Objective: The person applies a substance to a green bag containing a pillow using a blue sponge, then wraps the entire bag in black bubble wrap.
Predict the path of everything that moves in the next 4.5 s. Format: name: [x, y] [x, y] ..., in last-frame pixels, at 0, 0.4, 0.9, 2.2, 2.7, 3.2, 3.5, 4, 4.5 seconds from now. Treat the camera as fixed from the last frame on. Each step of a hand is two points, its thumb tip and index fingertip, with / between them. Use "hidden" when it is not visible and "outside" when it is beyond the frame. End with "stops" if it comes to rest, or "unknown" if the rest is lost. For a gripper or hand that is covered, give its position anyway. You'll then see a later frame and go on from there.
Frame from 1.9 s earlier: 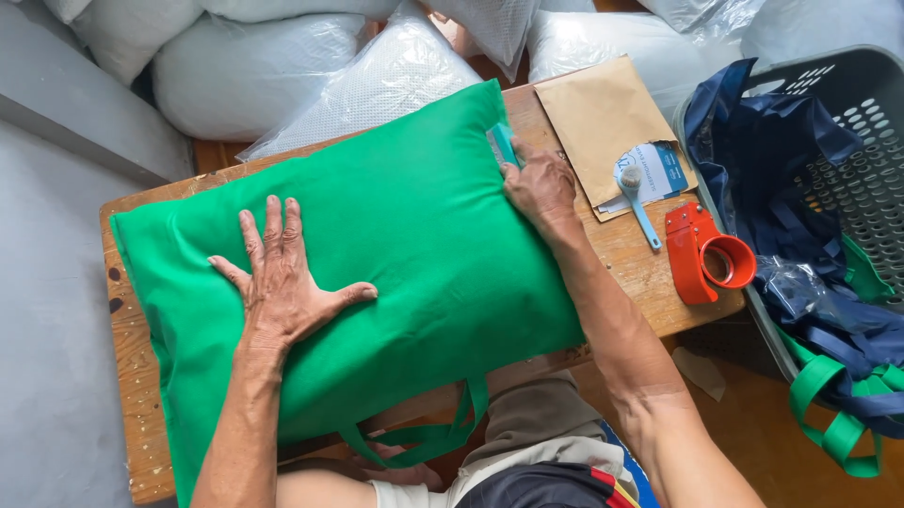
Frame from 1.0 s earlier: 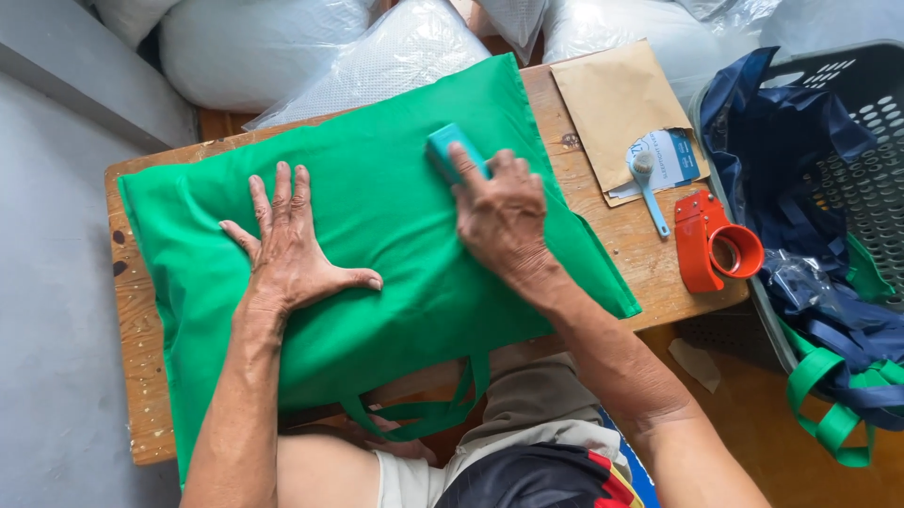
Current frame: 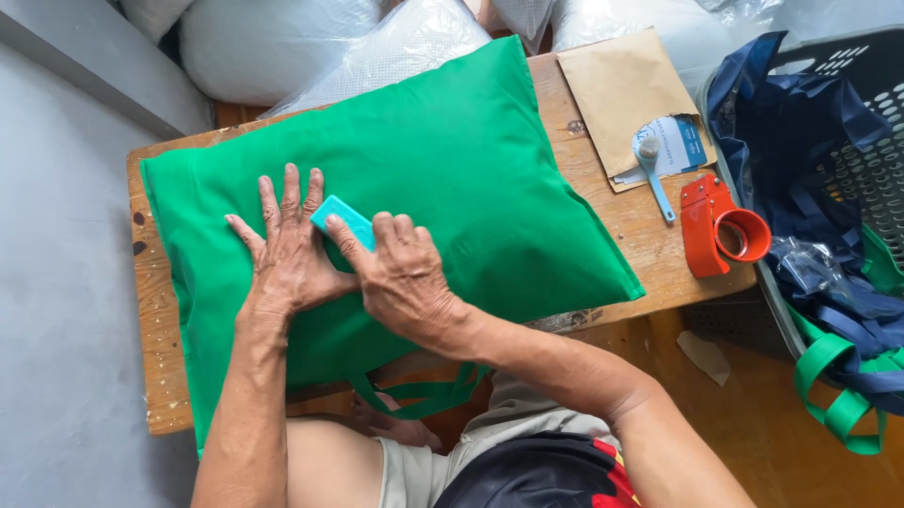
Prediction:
teal sponge brush: [345, 224] [512, 130] [507, 133] [409, 206] [526, 158] [568, 164] [415, 225] [538, 184] [560, 182]
left hand: [370, 280]/[316, 176] [385, 285]/[316, 171] [385, 286]/[316, 173] [384, 310]/[335, 185] stops
right hand: [359, 264]/[326, 214] [511, 158]/[519, 118] [500, 164]/[522, 105] [414, 243]/[409, 184] [529, 182]/[535, 139] [570, 179]/[578, 149] [421, 262]/[414, 200] [537, 211]/[545, 163] [559, 203]/[563, 168]

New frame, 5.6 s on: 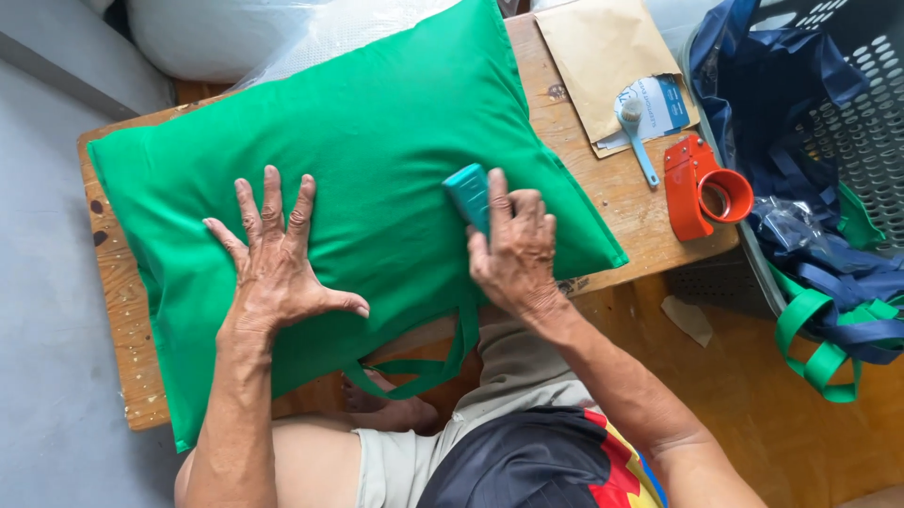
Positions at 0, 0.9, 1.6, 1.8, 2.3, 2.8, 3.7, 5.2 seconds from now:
teal sponge brush: [470, 196] [584, 207] [464, 224] [554, 207] [555, 186] [505, 249] [398, 298] [554, 177]
left hand: [370, 314]/[311, 181] [366, 322]/[316, 185] [367, 307]/[314, 177] [361, 315]/[317, 179] [362, 322]/[315, 180] [379, 327]/[318, 190] [381, 326]/[289, 262] [486, 259]/[483, 218]
right hand: [475, 231]/[494, 167] [596, 223]/[587, 197] [466, 254]/[452, 198] [549, 222]/[572, 166] [556, 192]/[553, 147] [490, 273]/[518, 204] [405, 322]/[394, 272] [554, 180]/[556, 138]

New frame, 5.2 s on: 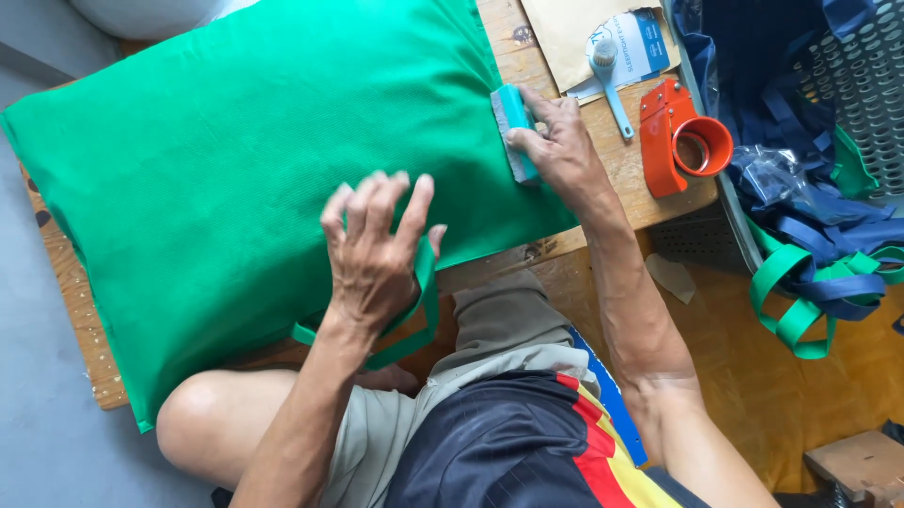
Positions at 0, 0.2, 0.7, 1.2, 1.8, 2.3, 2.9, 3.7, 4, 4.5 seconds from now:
teal sponge brush: [514, 131] [528, 155] [600, 202] [610, 197] [242, 165] [236, 137] [129, 239] [124, 228] [91, 288] [279, 191]
green bag with pillow: [280, 176] [289, 166] [309, 164] [263, 183] [306, 165] [293, 174] [295, 179] [304, 177] stops
left hand: [438, 223]/[429, 178] [451, 239]/[454, 136] [456, 235]/[456, 134] [391, 243]/[424, 161] [229, 206]/[247, 191] [274, 146]/[226, 114] [146, 240]/[125, 232] [163, 229]/[101, 211] [112, 290]/[68, 280] [307, 200]/[274, 170]
right hand: [513, 134]/[517, 87] [527, 160]/[535, 112] [596, 218]/[619, 166] [594, 213]/[638, 162] [255, 206]/[241, 151] [317, 79]/[306, 38] [316, 96]/[307, 51] [358, 83]/[338, 53] [347, 83]/[335, 60] [358, 79]/[346, 50]

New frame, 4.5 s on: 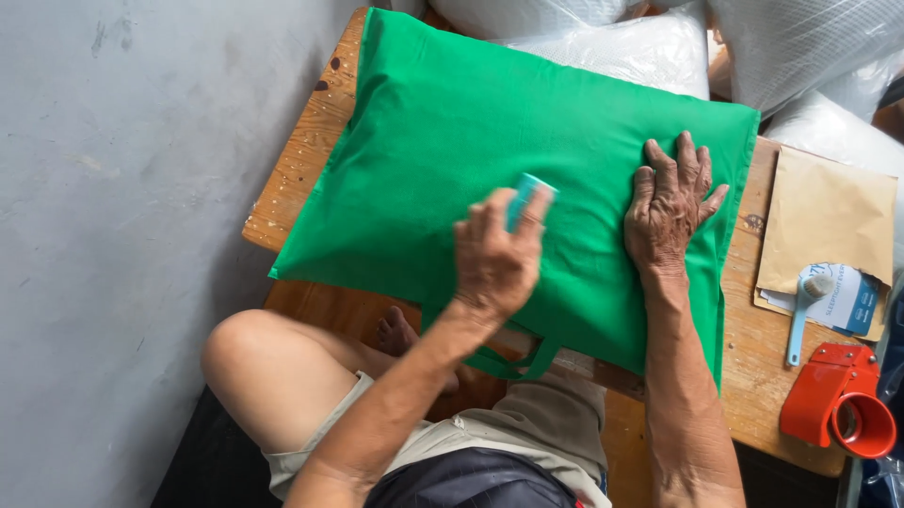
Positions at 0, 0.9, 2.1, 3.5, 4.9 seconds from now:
teal sponge brush: [528, 202] [448, 195] [528, 256] [373, 211] [604, 139]
left hand: [535, 222]/[547, 188] [459, 213]/[456, 180] [528, 270]/[531, 263] [396, 224]/[377, 212] [600, 167]/[615, 144]
right hand: [641, 170]/[647, 146] [647, 168]/[654, 145] [649, 164]/[655, 141] [657, 159]/[662, 135] [645, 179]/[650, 150]

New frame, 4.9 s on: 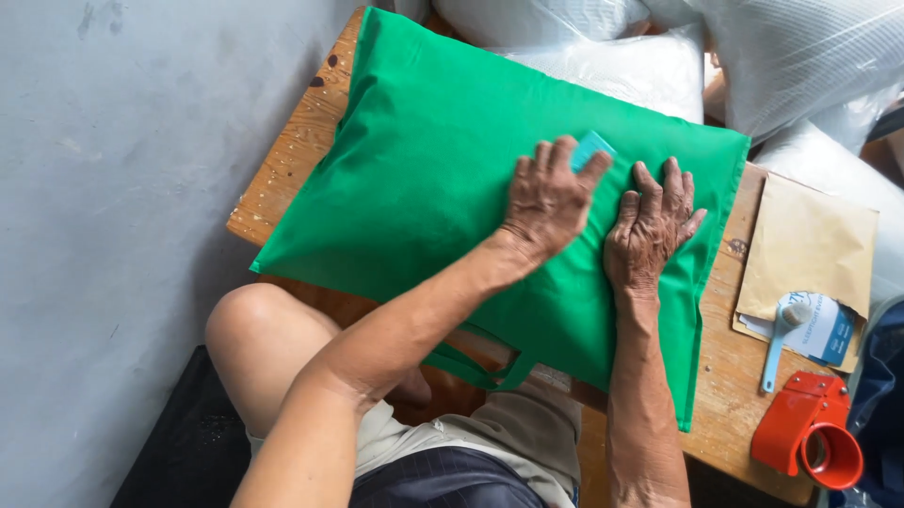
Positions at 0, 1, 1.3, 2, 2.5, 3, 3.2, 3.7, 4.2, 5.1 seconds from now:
teal sponge brush: [590, 152] [608, 131] [368, 70] [494, 48] [610, 67] [609, 71] [609, 72] [405, 53] stops
green bag with pillow: [508, 212] [507, 215] [525, 217] [518, 216] [519, 211] [528, 217] [522, 211] [531, 223] [522, 207] [530, 215]
left hand: [585, 179]/[601, 158] [597, 152]/[618, 132] [371, 74]/[363, 66] [498, 64]/[509, 34] [612, 63]/[605, 52] [414, 31]/[411, 23] [590, 71]/[598, 71] [389, 51]/[398, 43] [576, 72]/[589, 69] [399, 60]/[387, 45]

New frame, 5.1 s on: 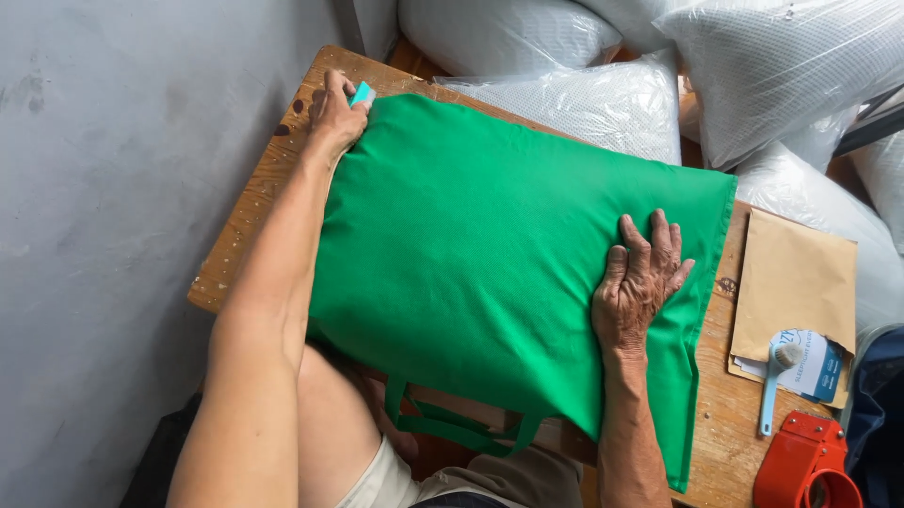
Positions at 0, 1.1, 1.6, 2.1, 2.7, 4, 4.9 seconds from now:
teal sponge brush: [362, 97] [327, 201] [273, 267] [281, 294] [286, 311] [412, 384] [537, 394]
green bag with pillow: [506, 271] [508, 274] [516, 255] [514, 258] [505, 257] [498, 267] [461, 282]
left hand: [361, 105]/[348, 91] [332, 210]/[311, 200] [287, 272]/[266, 270] [306, 302]/[281, 298] [313, 311]/[259, 307] [463, 282]/[438, 209] [599, 344]/[613, 271]
right hand: [614, 246]/[620, 220] [617, 252]/[620, 226] [622, 247]/[624, 220] [625, 246]/[627, 217] [620, 239]/[623, 212] [448, 397]/[425, 372] [555, 420]/[549, 379]

